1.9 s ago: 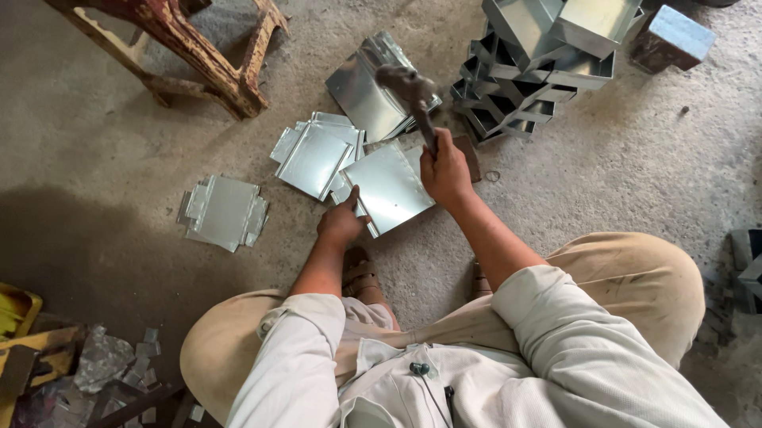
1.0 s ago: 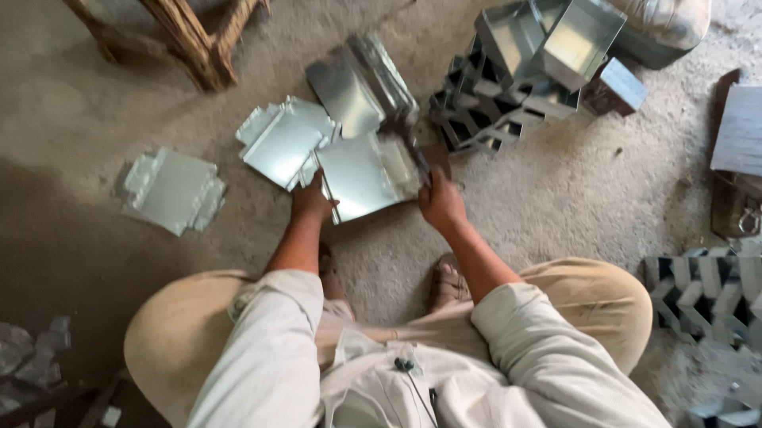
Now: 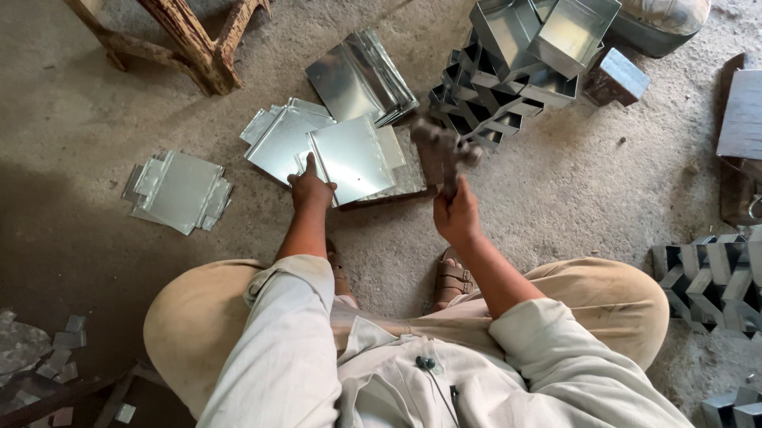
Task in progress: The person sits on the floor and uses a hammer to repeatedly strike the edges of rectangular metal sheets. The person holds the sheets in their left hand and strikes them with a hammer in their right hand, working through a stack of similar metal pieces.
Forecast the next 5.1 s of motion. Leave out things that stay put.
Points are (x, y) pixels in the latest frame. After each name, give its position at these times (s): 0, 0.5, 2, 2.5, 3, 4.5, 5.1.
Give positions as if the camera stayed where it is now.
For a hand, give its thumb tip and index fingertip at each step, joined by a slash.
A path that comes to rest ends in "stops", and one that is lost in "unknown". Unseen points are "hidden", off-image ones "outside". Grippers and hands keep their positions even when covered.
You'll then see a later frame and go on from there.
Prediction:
hammer: (448, 158) (421, 182) (459, 170) (417, 191) (461, 127) (427, 165) (432, 134)
notched metal sheet with tabs: (351, 159) (346, 159) (363, 173) (362, 174) (341, 166) (338, 164) (346, 159)
left hand: (331, 190)/(309, 157) (329, 184)/(280, 163) (362, 170)/(330, 137) (345, 186)/(302, 154) (315, 178)/(283, 182) (312, 179)/(278, 179) (319, 178)/(288, 174)
right hand: (439, 197)/(445, 191) (438, 218)/(440, 207) (451, 187)/(458, 190) (421, 209)/(429, 201) (451, 167)/(456, 169) (421, 177)/(426, 180) (437, 169)/(437, 174)

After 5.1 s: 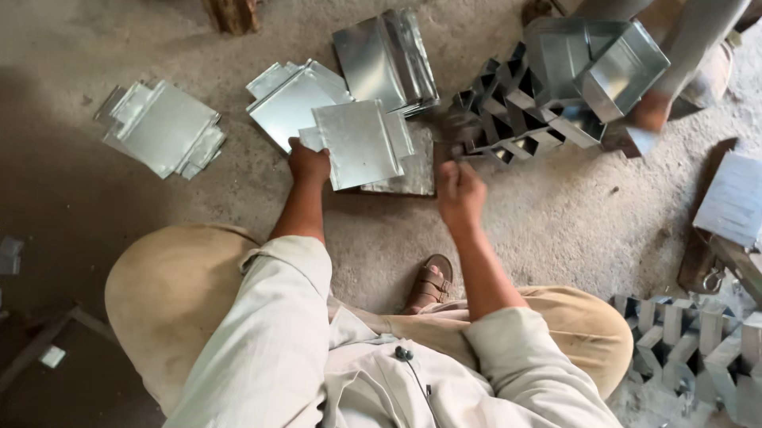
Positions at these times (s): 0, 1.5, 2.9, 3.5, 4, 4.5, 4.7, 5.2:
hammer: (454, 140) (411, 179) (497, 166) (460, 180) (467, 169) (498, 166) (410, 178) (418, 173)
notched metal sheet with tabs: (356, 144) (348, 154) (353, 153) (355, 152) (353, 153) (356, 158) (356, 159) (356, 150)
right hand: (451, 175)/(448, 180) (418, 194)/(427, 196) (456, 176)/(453, 177) (441, 184)/(443, 183) (445, 181)/(447, 181) (459, 175)/(458, 174) (415, 188)/(422, 194) (425, 193)/(430, 191)

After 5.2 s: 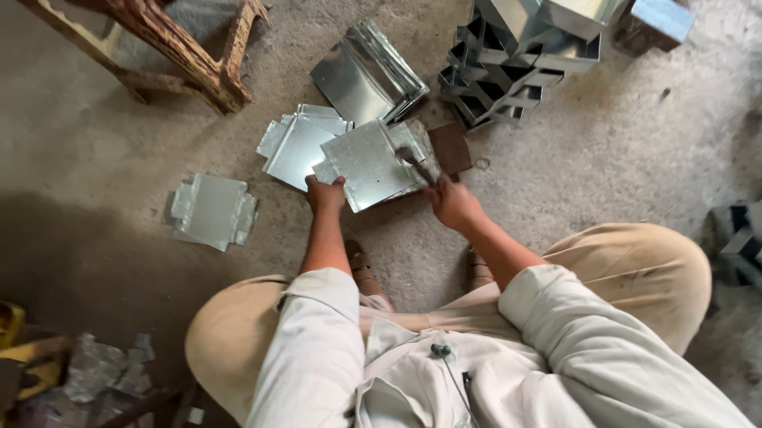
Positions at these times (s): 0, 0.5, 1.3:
hammer: (418, 168) (457, 155) (426, 129)
right hand: (432, 184)/(436, 180) (445, 170)/(447, 168) (431, 158)/(437, 161)

